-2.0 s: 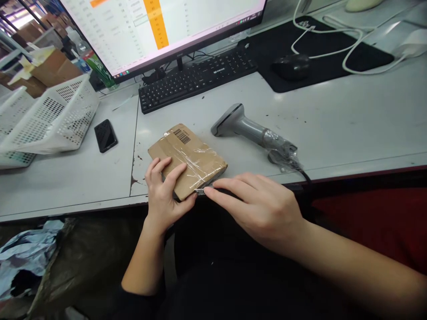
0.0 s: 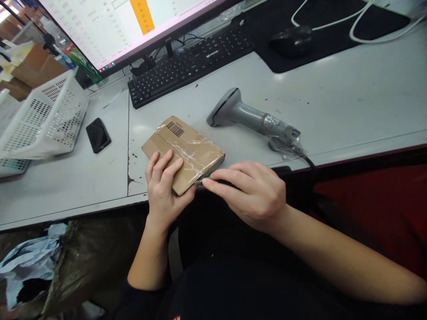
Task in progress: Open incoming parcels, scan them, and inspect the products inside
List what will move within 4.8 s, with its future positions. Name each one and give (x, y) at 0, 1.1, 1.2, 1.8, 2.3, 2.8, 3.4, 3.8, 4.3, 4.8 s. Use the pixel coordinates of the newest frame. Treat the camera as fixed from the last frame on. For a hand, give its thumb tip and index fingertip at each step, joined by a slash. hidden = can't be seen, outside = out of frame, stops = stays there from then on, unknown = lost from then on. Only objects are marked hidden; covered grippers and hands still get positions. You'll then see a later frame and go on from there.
small cardboard box: (183, 154) (182, 155) (181, 157) (177, 155) (184, 155) (188, 158) (182, 156) (187, 173) (185, 166) (177, 171)
thin black knife: (227, 183) (217, 137) (217, 138) (211, 141) (319, 78) (315, 87) (309, 97) stops
round white tin: hidden hidden hidden hidden hidden hidden (186, 161) (186, 161) (186, 161) (172, 174)
left hand: (193, 182)/(182, 161) (164, 183)/(157, 174) (157, 179)/(143, 164) (159, 169)/(153, 143) (158, 168)/(155, 147) (163, 161)/(167, 142) (155, 138)/(163, 133) (186, 174)/(190, 176) (158, 229)/(156, 214) (175, 215)/(180, 201)
right hand: (219, 179)/(207, 180) (215, 139)/(205, 134) (208, 136)/(197, 131) (174, 163)/(172, 163) (237, 117)/(227, 131) (288, 83)/(271, 84) (203, 178)/(199, 174) (211, 186)/(201, 169) (226, 119)/(199, 111) (192, 183)/(159, 157)

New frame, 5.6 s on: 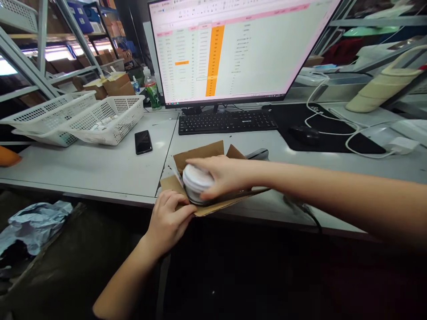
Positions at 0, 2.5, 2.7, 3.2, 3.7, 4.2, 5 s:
small cardboard box: (208, 185) (148, 178) (147, 175) (147, 175) (143, 178) stops
gray barcode scanner: (259, 156) (259, 156) (259, 156) (259, 156) (259, 156) (273, 151) (274, 159)
round white tin: (198, 179) (214, 183) stops
round white tin: (197, 193) hidden (216, 156) stops
small clear packet: hidden hidden (165, 167) (159, 167) (197, 245) (195, 189) hidden
left hand: (189, 207)/(194, 207) (158, 162)/(164, 159) (169, 175)/(169, 157) (164, 177)/(164, 168) (178, 234)/(192, 234) (193, 187)/(195, 169) (199, 203)/(204, 197)
right hand: (202, 193)/(186, 156) (198, 163)/(181, 157) (188, 177)/(171, 179) (207, 172)/(197, 169) (254, 153)/(259, 127) (253, 153)/(246, 143) (254, 162)/(252, 143)

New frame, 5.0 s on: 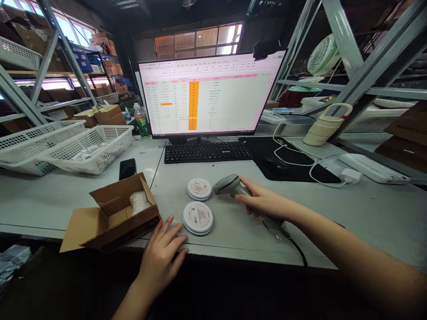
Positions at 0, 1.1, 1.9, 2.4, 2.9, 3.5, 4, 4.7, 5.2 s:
small cardboard box: (121, 216) (125, 212) (126, 189) (98, 208) (91, 200) stops
gray barcode scanner: (247, 196) hidden hidden (247, 211) stops
small bottle with white cap: hidden hidden hidden hidden hidden hidden (152, 204) (159, 233) (154, 237)
large bubble wrap sheet: (139, 203) hidden (161, 149) (231, 103) (146, 181) (126, 201) (170, 192) (188, 189) (205, 186)
small bubble wrap piece: hidden hidden hidden hidden hidden hidden hidden (167, 242) (164, 251)
left hand: (182, 244)/(187, 236) (132, 236)/(140, 230) (106, 212)/(120, 210) (65, 228)/(86, 220) (136, 192)/(140, 164) (107, 194)/(107, 176) (134, 200)/(156, 192) (158, 223)/(155, 207) (151, 244)/(155, 202)
right hand: (233, 196)/(230, 175) (144, 214)/(141, 218) (172, 134)/(164, 133) (245, 102)/(227, 97) (169, 159)/(146, 167) (214, 131)/(216, 148) (166, 143)/(190, 148) unknown

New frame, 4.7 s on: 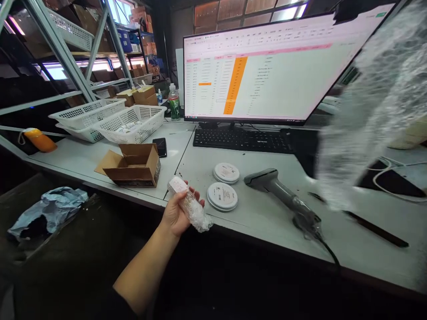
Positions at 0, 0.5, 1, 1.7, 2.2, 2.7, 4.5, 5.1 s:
small bottle with white cap: (187, 200) (186, 199) (185, 185) (200, 175) (197, 172) (196, 166) hidden hidden
large bubble wrap sheet: (228, 160) (246, 158) (261, 203) (311, 185) stops
small bubble wrap piece: (193, 208) (193, 211) (193, 191) (209, 176) (207, 172) (206, 167) (197, 172) (213, 162)
left hand: (188, 191)/(185, 179) (183, 203)/(188, 172) (182, 181)/(180, 167) (188, 169)/(188, 164) (181, 160)/(185, 158) (184, 152)/(187, 154) (195, 166)/(191, 148) (193, 151)/(195, 153)

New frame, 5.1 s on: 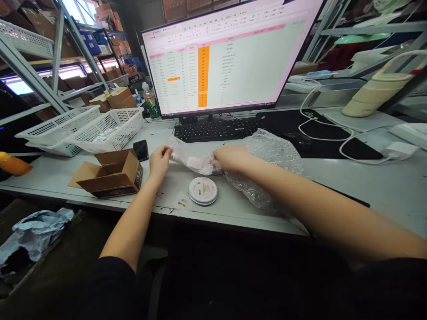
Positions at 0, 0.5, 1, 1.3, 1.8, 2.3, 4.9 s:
large bubble wrap sheet: (267, 167) (267, 167) (262, 169) (225, 96) (169, 129) (166, 142) hidden
small bubble wrap piece: (191, 157) (175, 146) (152, 121) (141, 108) (138, 106) (134, 101) hidden
left hand: (170, 150)/(173, 151) (167, 130)/(172, 124) (134, 106)/(138, 102) (111, 107)/(112, 96) (152, 117)/(129, 90) (148, 88)/(139, 75) unknown

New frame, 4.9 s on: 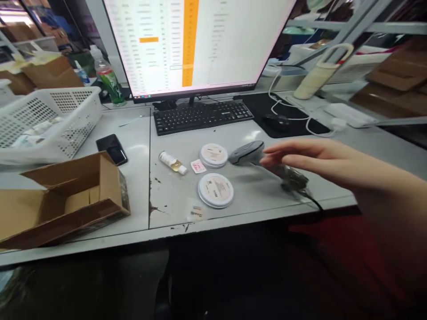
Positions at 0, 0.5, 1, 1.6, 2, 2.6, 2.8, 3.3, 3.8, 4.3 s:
gray barcode scanner: (264, 162) (264, 162) (264, 164) (267, 166) (280, 146) (259, 170) (262, 170) (265, 159) (260, 165) (260, 165)
small bottle with white cap: (173, 163) (173, 163) (173, 163) (172, 151) (167, 135) (193, 137) (202, 138) (175, 140) (162, 145) (166, 151)
right hand: (276, 157)/(262, 153) (289, 133)/(276, 138) (269, 159)/(249, 144) (262, 158)/(247, 142) (283, 137)/(261, 133) (274, 167)/(243, 165) (279, 168)/(246, 161) (264, 142)/(255, 129) (269, 113)/(267, 110) (275, 118)/(272, 114)

